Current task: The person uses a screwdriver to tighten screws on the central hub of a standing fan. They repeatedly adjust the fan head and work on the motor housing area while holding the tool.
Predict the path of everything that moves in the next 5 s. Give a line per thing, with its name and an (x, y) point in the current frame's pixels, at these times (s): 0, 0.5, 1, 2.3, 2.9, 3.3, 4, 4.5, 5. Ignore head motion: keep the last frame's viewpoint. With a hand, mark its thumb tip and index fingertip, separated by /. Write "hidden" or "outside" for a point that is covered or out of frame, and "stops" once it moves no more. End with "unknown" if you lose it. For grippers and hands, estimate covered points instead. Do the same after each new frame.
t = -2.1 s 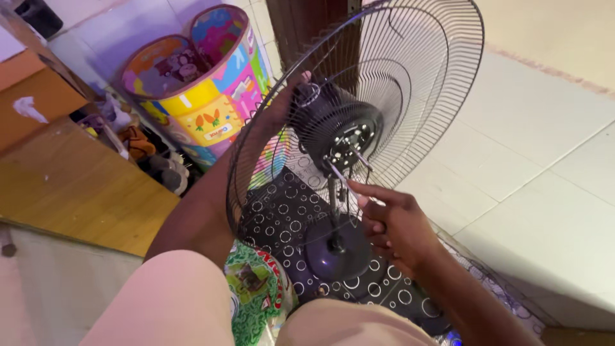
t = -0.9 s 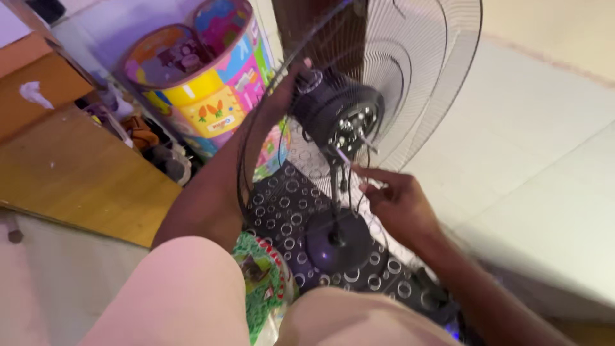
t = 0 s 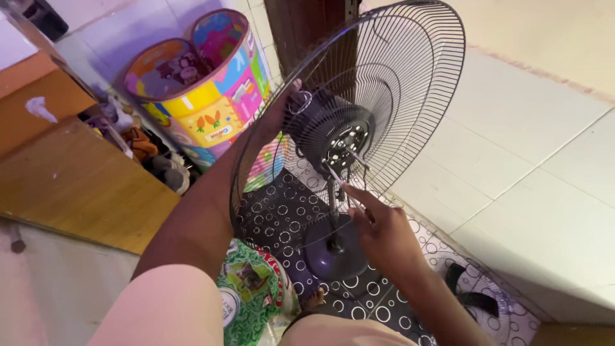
slim screwdriver: (348, 192) (351, 175) (352, 160) (355, 169) (384, 165) (386, 167) (388, 168) (427, 226) (434, 243)
left hand: (296, 81)/(310, 98) (295, 83)/(312, 98) (292, 82)/(313, 99) (295, 85)/(310, 104) (288, 87)/(300, 101) (286, 87)/(300, 102) (287, 87)/(305, 101) (193, 83)/(205, 80) (431, 229)/(426, 211)
right hand: (352, 212)/(348, 187) (336, 193)/(338, 185) (322, 164)/(327, 170) (352, 176)/(345, 184) (383, 176)/(375, 167) (386, 182)/(386, 159) (387, 189)/(390, 161) (423, 251)/(430, 214) (433, 270)/(438, 232)

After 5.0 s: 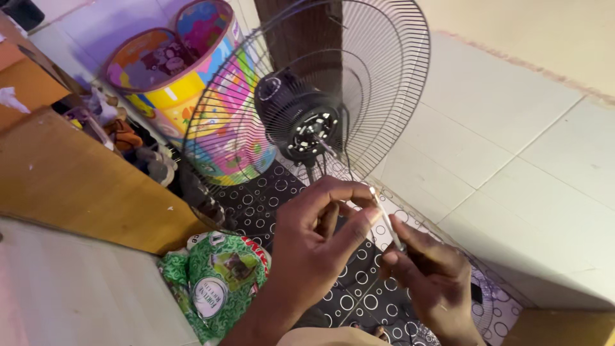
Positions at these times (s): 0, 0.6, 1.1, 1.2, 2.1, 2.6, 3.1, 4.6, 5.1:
slim screwdriver: (391, 231) (417, 274) (381, 252) (370, 245) (345, 193) (349, 191) (342, 194) (341, 198) (345, 189)
left hand: (372, 213)/(369, 196) (405, 236)/(399, 212) (345, 192)/(347, 195) (332, 190)/(335, 195) (277, 223)/(281, 223) (275, 221)/(282, 223) (277, 219)/(282, 215) (236, 173)/(252, 169) (190, 49)/(196, 59)
right hand: (390, 256)/(395, 220) (440, 277)/(399, 249) (394, 264)/(369, 241) (380, 259)/(367, 239) (351, 199)/(341, 189) (354, 197)/(344, 189) (349, 199)/(339, 191) (352, 197)/(340, 193) (351, 194)/(342, 188)

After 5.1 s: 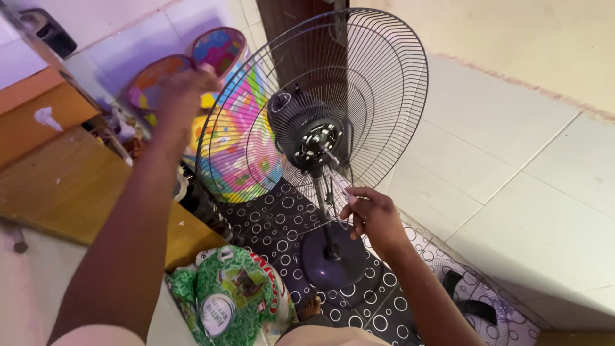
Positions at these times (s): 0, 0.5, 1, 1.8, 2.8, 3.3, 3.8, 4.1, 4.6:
slim screwdriver: (348, 195) (345, 197) (345, 196) (345, 192) (346, 188) (345, 186) (368, 216) (368, 222) (387, 242)
left hand: (210, 71)/(214, 80) (274, 81)/(289, 108) (281, 86)/(297, 100) (280, 85)/(288, 101) (281, 89)/(293, 103) (282, 86)/(294, 102) (210, 80)/(217, 65) (251, 145)/(255, 136) (346, 196)/(357, 198)
right hand: (354, 198)/(345, 195) (355, 198)/(339, 186) (349, 200)/(336, 182) (346, 194)/(338, 179) (353, 192)/(339, 178) (357, 202)/(340, 175) (382, 226)/(363, 205) (386, 233)/(367, 211) (403, 251)/(383, 230)

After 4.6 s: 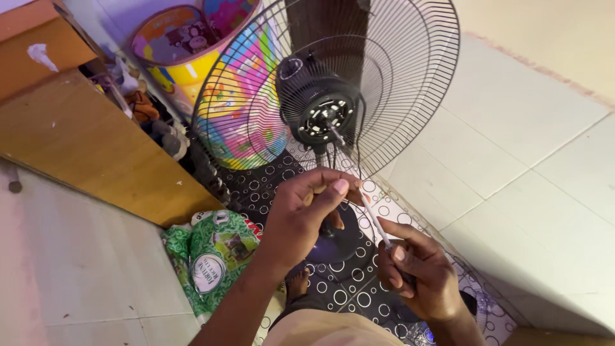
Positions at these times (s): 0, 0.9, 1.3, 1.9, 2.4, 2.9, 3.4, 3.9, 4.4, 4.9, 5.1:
slim screwdriver: (383, 235) (388, 257) (396, 245) (394, 226) (380, 247) (447, 320) (442, 341) (361, 334) (351, 329) (331, 337) (331, 342)
left hand: (346, 187)/(358, 188) (316, 179)/(326, 186) (334, 126)/(340, 140) (324, 129)/(336, 140) (329, 133)/(337, 141) (330, 135)/(342, 141) (309, 201)/(318, 216) (335, 302)/(325, 290) (351, 280)/(347, 281) (334, 251)/(331, 245) (328, 287)/(327, 288)
right hand: (399, 247)/(381, 222) (403, 271)/(384, 245) (401, 257)/(389, 232) (398, 236)/(391, 217) (382, 257)/(380, 240) (453, 328)/(438, 315) outside/(437, 344) (365, 336)/(358, 335) (358, 327)/(350, 331) (363, 338)/(357, 343) (371, 330)/(366, 335)

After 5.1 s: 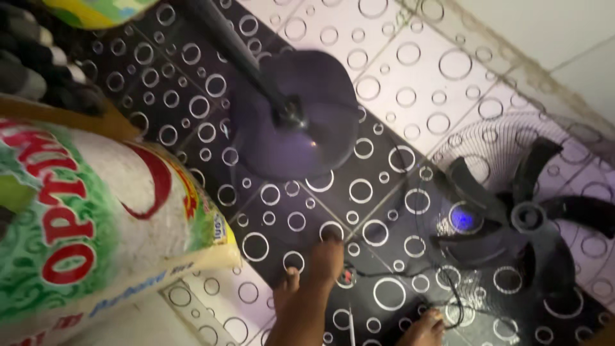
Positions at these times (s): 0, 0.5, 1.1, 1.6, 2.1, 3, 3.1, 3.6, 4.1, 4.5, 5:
black standing fan: (279, 101) (279, 101) (279, 101) (279, 101) (279, 101) (279, 101) outside outside outside outside outside
slim screwdriver: (352, 329) (356, 336) (376, 335) (401, 335) outside hidden hidden hidden hidden hidden hidden
left hand: (336, 248)/(335, 249) (334, 249)/(331, 245) (268, 178)/(263, 181) outside unknown
right hand: (415, 304)/(408, 311) (418, 301)/(413, 309) (426, 301)/(424, 310) (410, 322)/(410, 329) outside unknown

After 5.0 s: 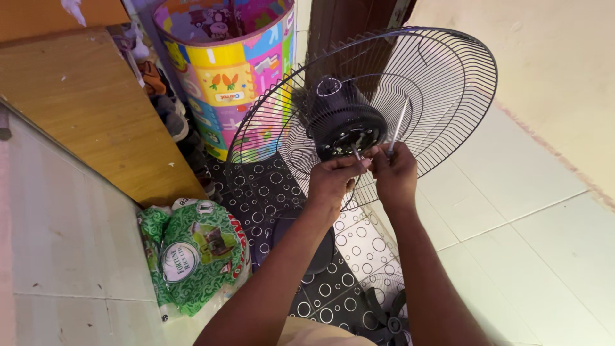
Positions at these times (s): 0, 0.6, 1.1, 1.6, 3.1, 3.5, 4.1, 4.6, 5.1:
slim screwdriver: (397, 133) (399, 134) (397, 138) (396, 139) (393, 139) (388, 139) (380, 144) stops
left hand: (367, 165)/(362, 166) (366, 163)/(360, 166) (362, 164)/(363, 163) (361, 163)/(363, 163) (361, 163)/(362, 158) (360, 163)/(360, 162) (352, 153)/(357, 161) (352, 157)/(355, 161) (356, 154)/(364, 161)
right hand: (375, 149)/(377, 153) (375, 151)/(377, 156) (377, 155)/(376, 155) (376, 152)/(372, 156) (371, 154)/(372, 156) (369, 152)/(366, 156) (365, 153)/(358, 161) (367, 155)/(360, 164) (365, 154)/(362, 167)

